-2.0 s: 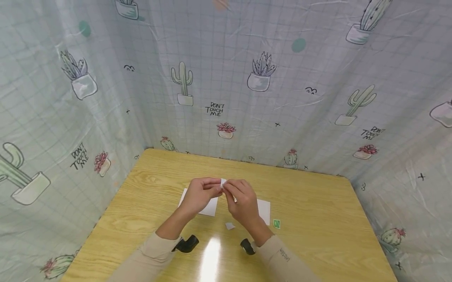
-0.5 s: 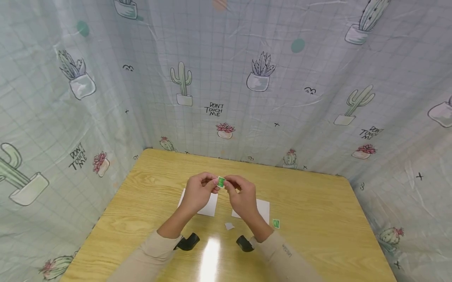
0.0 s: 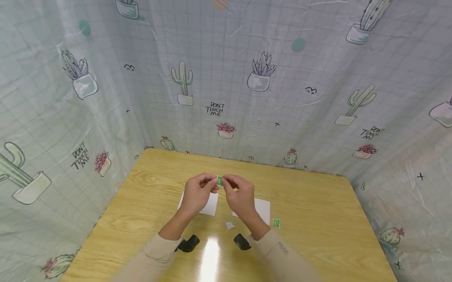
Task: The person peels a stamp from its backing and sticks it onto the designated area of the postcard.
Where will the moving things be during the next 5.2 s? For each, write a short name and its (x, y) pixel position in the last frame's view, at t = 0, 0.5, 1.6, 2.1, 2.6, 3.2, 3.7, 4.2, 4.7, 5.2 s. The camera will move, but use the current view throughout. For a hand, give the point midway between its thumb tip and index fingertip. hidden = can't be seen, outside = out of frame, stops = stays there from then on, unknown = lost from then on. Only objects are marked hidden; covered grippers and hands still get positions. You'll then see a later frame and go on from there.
green postage stamp: (220, 181) (226, 182) (226, 186) (223, 188) (219, 189) (214, 191) (215, 191) (214, 193) stops
left hand: (216, 181) (215, 183) (188, 193) (188, 194) stops
right hand: (220, 180) (225, 180) (225, 185) (222, 187) (219, 188) (214, 190) (215, 190) (214, 192) stops

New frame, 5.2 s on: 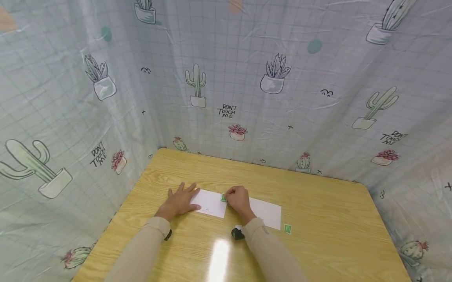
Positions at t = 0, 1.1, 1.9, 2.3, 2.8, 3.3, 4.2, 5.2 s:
right hand: (224, 197) (224, 198) (224, 198) (224, 200) (223, 201) (226, 204) (238, 198) (256, 171)

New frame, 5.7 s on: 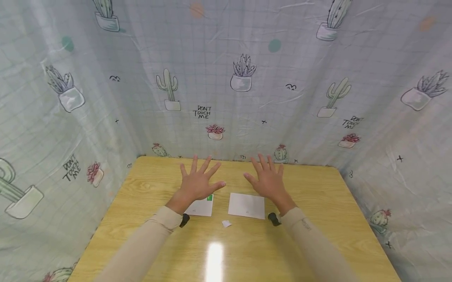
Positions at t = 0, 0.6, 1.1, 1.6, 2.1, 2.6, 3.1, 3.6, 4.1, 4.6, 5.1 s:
green postage stamp: (271, 218) (271, 218) (271, 218) (271, 218) (271, 218) (271, 218) (272, 217) (272, 217) (273, 208) (273, 199) (269, 193)
right hand: (247, 165) (258, 172) (263, 183) (268, 196) (268, 208) (269, 219) (269, 218) (269, 216) (271, 210) (271, 199) (267, 189)

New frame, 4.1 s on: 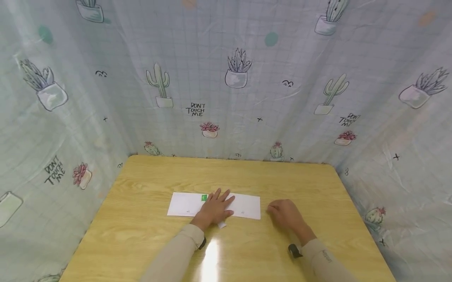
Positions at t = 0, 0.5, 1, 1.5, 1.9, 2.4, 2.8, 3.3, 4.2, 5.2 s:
green postage stamp: (268, 207) (269, 198) (265, 193) (259, 185) (255, 180) (253, 176) (253, 174) (251, 177) stops
left hand: (232, 204) (233, 204) (233, 205) (233, 205) (233, 205) (234, 206) (235, 199) (237, 189) (236, 179) (243, 172)
right hand: (267, 210) (267, 198) (263, 189) (256, 181) (253, 175) (250, 171) (249, 170) (247, 172) (247, 172) (244, 170)

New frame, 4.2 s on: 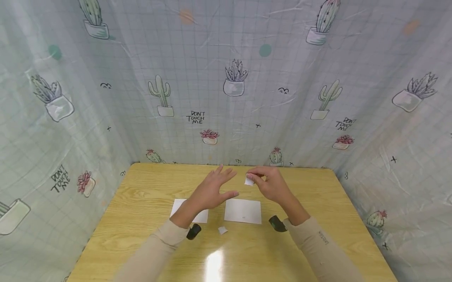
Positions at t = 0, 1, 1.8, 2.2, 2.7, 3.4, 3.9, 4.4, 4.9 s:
left hand: (235, 183) (241, 176) (243, 178) (242, 177) (241, 180) stops
right hand: (245, 176) (242, 174) (244, 173) (242, 181) (240, 184) stops

